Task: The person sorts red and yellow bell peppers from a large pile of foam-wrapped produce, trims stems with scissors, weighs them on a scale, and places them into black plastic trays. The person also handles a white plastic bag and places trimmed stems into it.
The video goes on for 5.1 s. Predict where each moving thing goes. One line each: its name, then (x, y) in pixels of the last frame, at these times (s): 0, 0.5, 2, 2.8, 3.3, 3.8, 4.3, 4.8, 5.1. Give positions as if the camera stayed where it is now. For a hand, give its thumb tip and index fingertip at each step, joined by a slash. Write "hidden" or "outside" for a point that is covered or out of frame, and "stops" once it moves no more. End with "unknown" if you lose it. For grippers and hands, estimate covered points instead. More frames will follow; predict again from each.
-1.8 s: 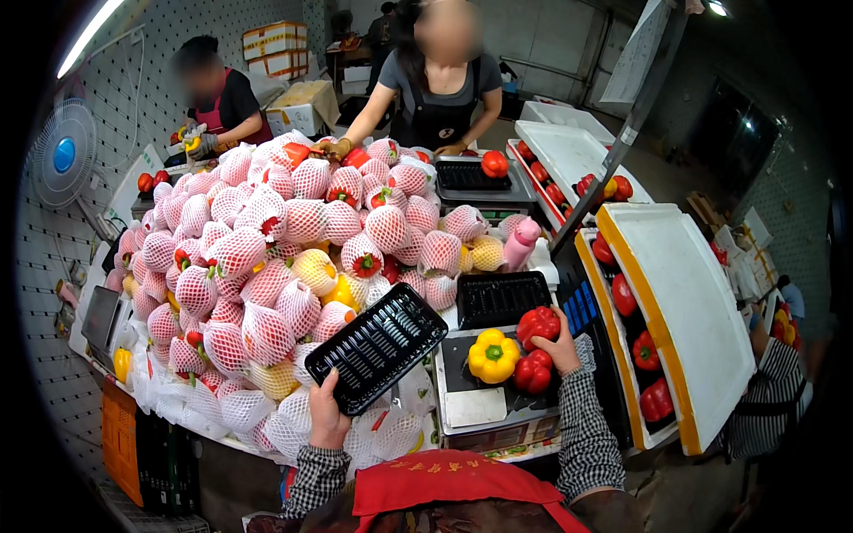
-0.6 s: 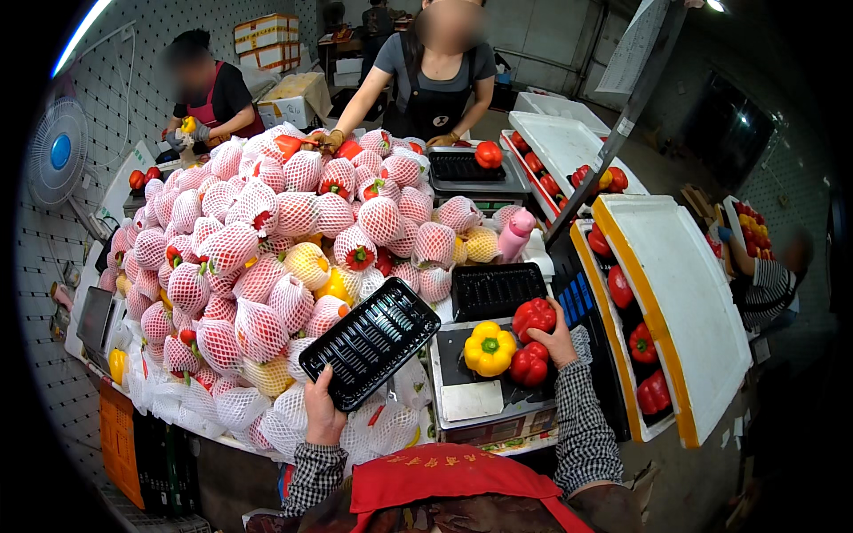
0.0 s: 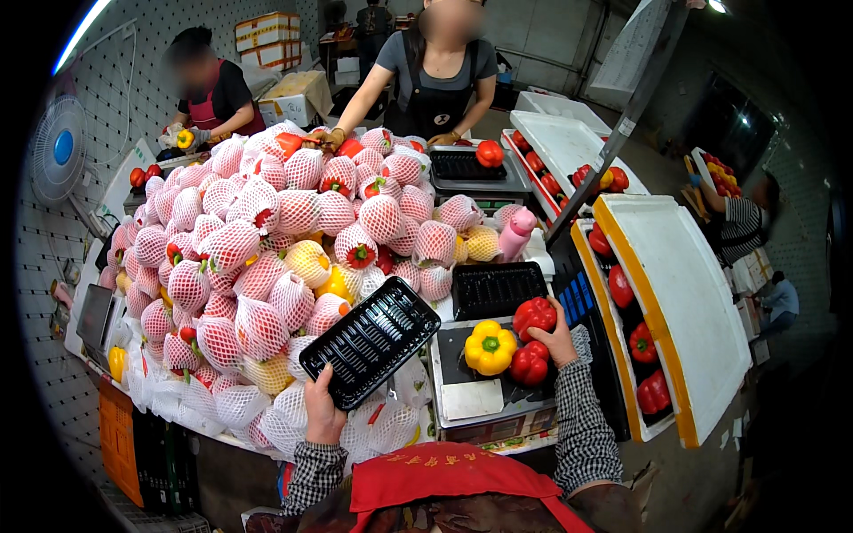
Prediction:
black plastic tray: (369, 342) (371, 342) (383, 352) (398, 359) (392, 355) (392, 355) (398, 362) (379, 355) (385, 354)
red bell pepper: (535, 318) (535, 317) (346, 383) (346, 393) stops
left hand: (331, 365)/(335, 353) (331, 365)/(335, 353) (308, 385)/(330, 367) (328, 406)/(340, 378) (321, 411)/(337, 387) (319, 410)/(337, 384) (314, 405)/(346, 387) (322, 417)/(333, 385) (331, 409)/(333, 382)

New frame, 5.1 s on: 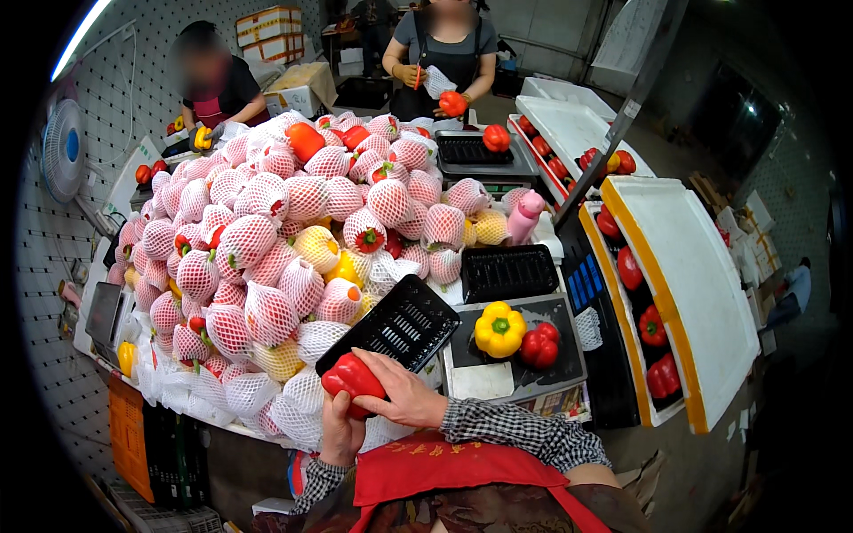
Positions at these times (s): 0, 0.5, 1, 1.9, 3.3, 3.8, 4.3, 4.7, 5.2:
black plastic tray: (395, 337) (405, 341) (378, 347) (429, 375) (453, 374) stops
red bell pepper: (355, 382) (360, 383) (335, 381) (388, 394) (397, 391) (399, 388) (401, 384) stops
yellow bell pepper: (498, 329) (498, 329) (493, 330) (427, 359) (449, 383) (448, 379) (451, 374) stops
red bell pepper: (540, 346) (540, 346) (540, 346) (540, 346) (540, 346) (539, 338) (490, 352) stops
left hand: (340, 393)/(343, 367) (342, 389)/(349, 367) (312, 386)/(323, 369) (370, 396)/(382, 375) (373, 390)/(391, 374) (374, 385)/(393, 371) (377, 381)/(396, 367) stops
right hand: (358, 399)/(358, 347) (365, 407)/(365, 348) (483, 347)/(500, 301) (437, 356)/(444, 321) (504, 369)/(515, 339) (531, 356)/(553, 312) (504, 348)/(511, 329) (503, 352)/(508, 334) (498, 359)/(506, 342)

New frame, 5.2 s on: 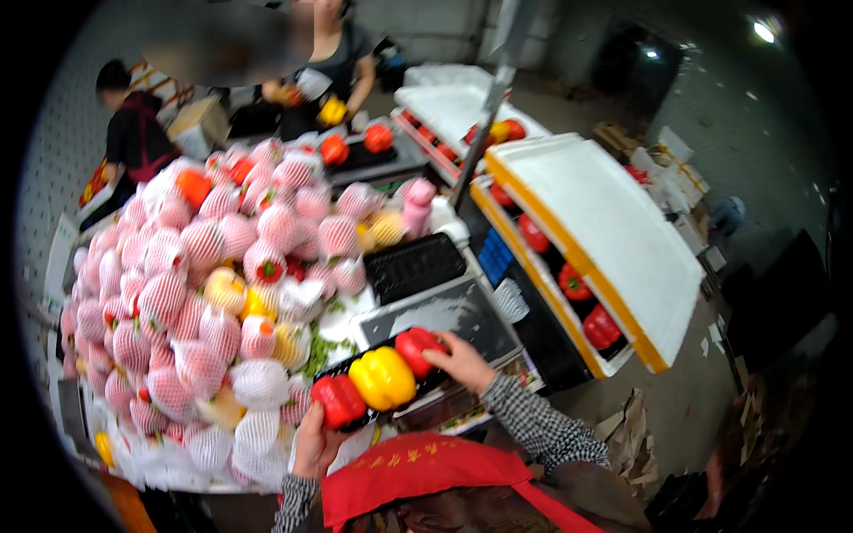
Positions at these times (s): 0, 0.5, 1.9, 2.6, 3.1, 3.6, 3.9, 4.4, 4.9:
black plastic tray: (381, 382) (447, 295) (545, 181) (538, 179) (548, 173) (554, 169) stops
red bell pepper: (339, 400) (383, 301) (530, 173) (512, 176) (530, 162) (539, 162) stops
yellow bell pepper: (382, 378) (453, 287) (556, 165) (547, 165) (560, 156) (568, 155) stops
red bell pepper: (420, 350) (517, 267) (574, 156) (573, 158) (580, 145) (586, 155) (586, 155) hidden hidden
left hand: (313, 401)/(334, 387) (354, 294)/(382, 281) (538, 153)/(520, 160) (535, 168)/(516, 156) (485, 303)/(482, 298) (354, 389)/(353, 384) (294, 399)/(269, 382) (302, 406)/(274, 388) (304, 407)/(278, 390)
right hand: (424, 355)/(430, 336) (521, 278)/(530, 247) (584, 151)/(578, 151) (586, 156)/(590, 159) (586, 142)/(584, 142) (386, 294)/(384, 295) (304, 340)/(298, 321) (274, 276)/(277, 256) (277, 233)/(283, 203)

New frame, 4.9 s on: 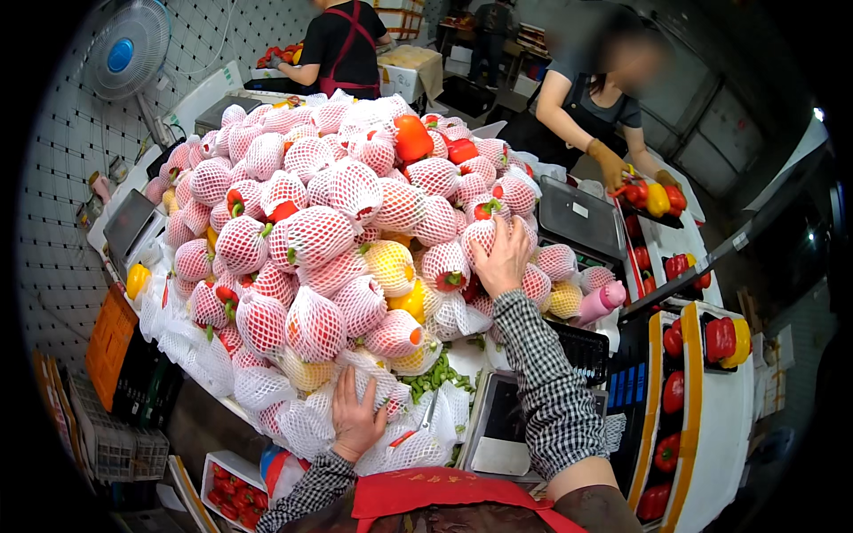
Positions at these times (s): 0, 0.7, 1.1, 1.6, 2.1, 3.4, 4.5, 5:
orange-red bell pepper: (485, 244) (441, 371) (414, 426) (382, 430) (355, 440) (347, 409) (373, 415) (495, 437)
white foam net sleeve: (485, 244) (441, 367) (431, 400) (461, 384) (471, 359) stops
scissors: (422, 420) hidden hidden hidden (410, 427) (430, 440) (422, 443) (418, 432)
left hand: (383, 408)/(372, 381) (444, 411)/(409, 357) (397, 410)/(420, 390) (345, 418)/(390, 401) (322, 428)/(351, 415) (329, 413)/(341, 390) (362, 418)/(361, 395) (498, 451)/(491, 406)
right hand: (473, 245)/(497, 221) (467, 348)/(458, 338) (452, 383)/(455, 391) (493, 355)/(481, 369) (413, 444)/(421, 434) (413, 469)/(415, 445) (410, 464)/(420, 448) (411, 446)/(414, 426)

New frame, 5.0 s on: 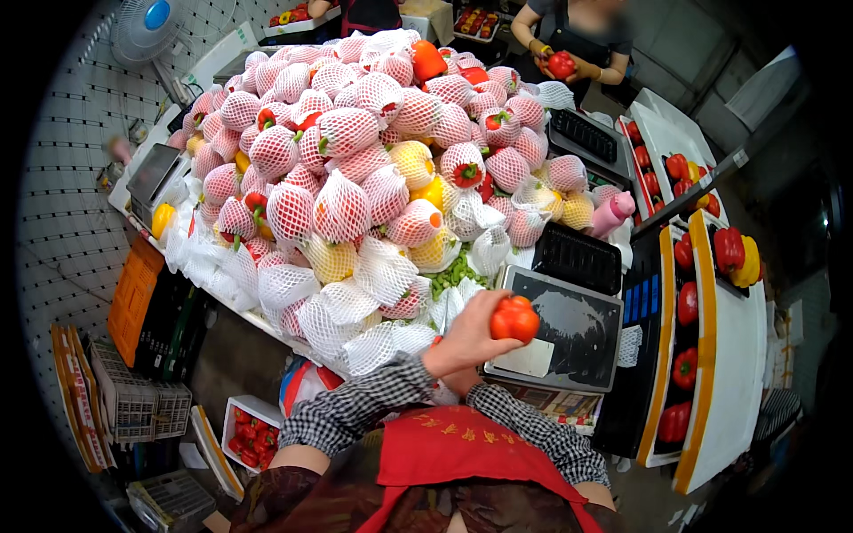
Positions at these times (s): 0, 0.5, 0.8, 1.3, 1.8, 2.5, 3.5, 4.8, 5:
orange-red bell pepper: (513, 321) (540, 327) stops
orange-red bell pepper: (341, 209) (341, 209) (341, 209) (342, 207) (364, 220) (429, 301) (380, 331) (380, 316) (383, 314)
white foam net sleeve: (341, 209) (341, 209) (341, 209) (342, 207) (360, 210) (395, 304) (339, 313) hidden hidden
left hand: (517, 343)/(509, 293) (530, 351)/(538, 300) (414, 254)/(401, 211) (362, 207)/(349, 183) (391, 248)/(370, 204) (390, 280)/(404, 292) (347, 312)/(390, 317) (366, 288)/(383, 293) (363, 288)/(386, 295)
right hand: (431, 355)/(433, 333) (430, 360)/(438, 335) (431, 359)/(445, 340) (426, 361)/(430, 345) (421, 337)/(419, 329) (422, 327)/(450, 275) (428, 360)/(441, 344) (417, 376)/(430, 353) (424, 367)/(441, 353)

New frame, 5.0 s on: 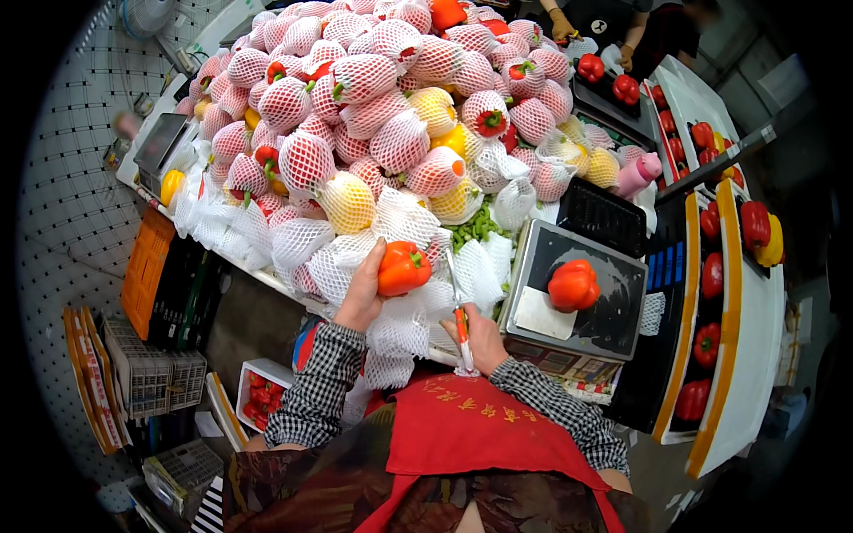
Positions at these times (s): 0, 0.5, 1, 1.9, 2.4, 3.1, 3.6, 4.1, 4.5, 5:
orange-red bell pepper: (401, 268) (445, 285) (483, 291) (618, 289) stops
yellow bell pepper: (345, 203) (345, 203) (345, 203) (345, 203) (347, 197) (359, 208) (403, 262) (449, 263) (468, 263) (415, 286)
white foam net sleeve: (345, 203) (345, 203) (345, 203) (345, 203) (347, 197) (355, 204) (376, 245) (380, 256) (360, 260) (360, 260)
left hand: (380, 241)/(405, 249) (443, 273)/(436, 242) (491, 323)/(477, 251) (468, 273)/(462, 243) (385, 222)/(358, 198) (374, 215)/(341, 196) (387, 245)/(394, 242) (387, 245)/(393, 248) (424, 331)/(430, 289) (397, 273)/(415, 259)
right hand: (443, 325)/(461, 310) (479, 276)/(462, 268) (517, 270)/(493, 260) (616, 290)/(644, 274) (614, 288)/(624, 271) (457, 286)/(454, 276) (411, 287)/(427, 231) (491, 261)/(447, 264) (511, 261)/(465, 263) (460, 289)/(448, 301)

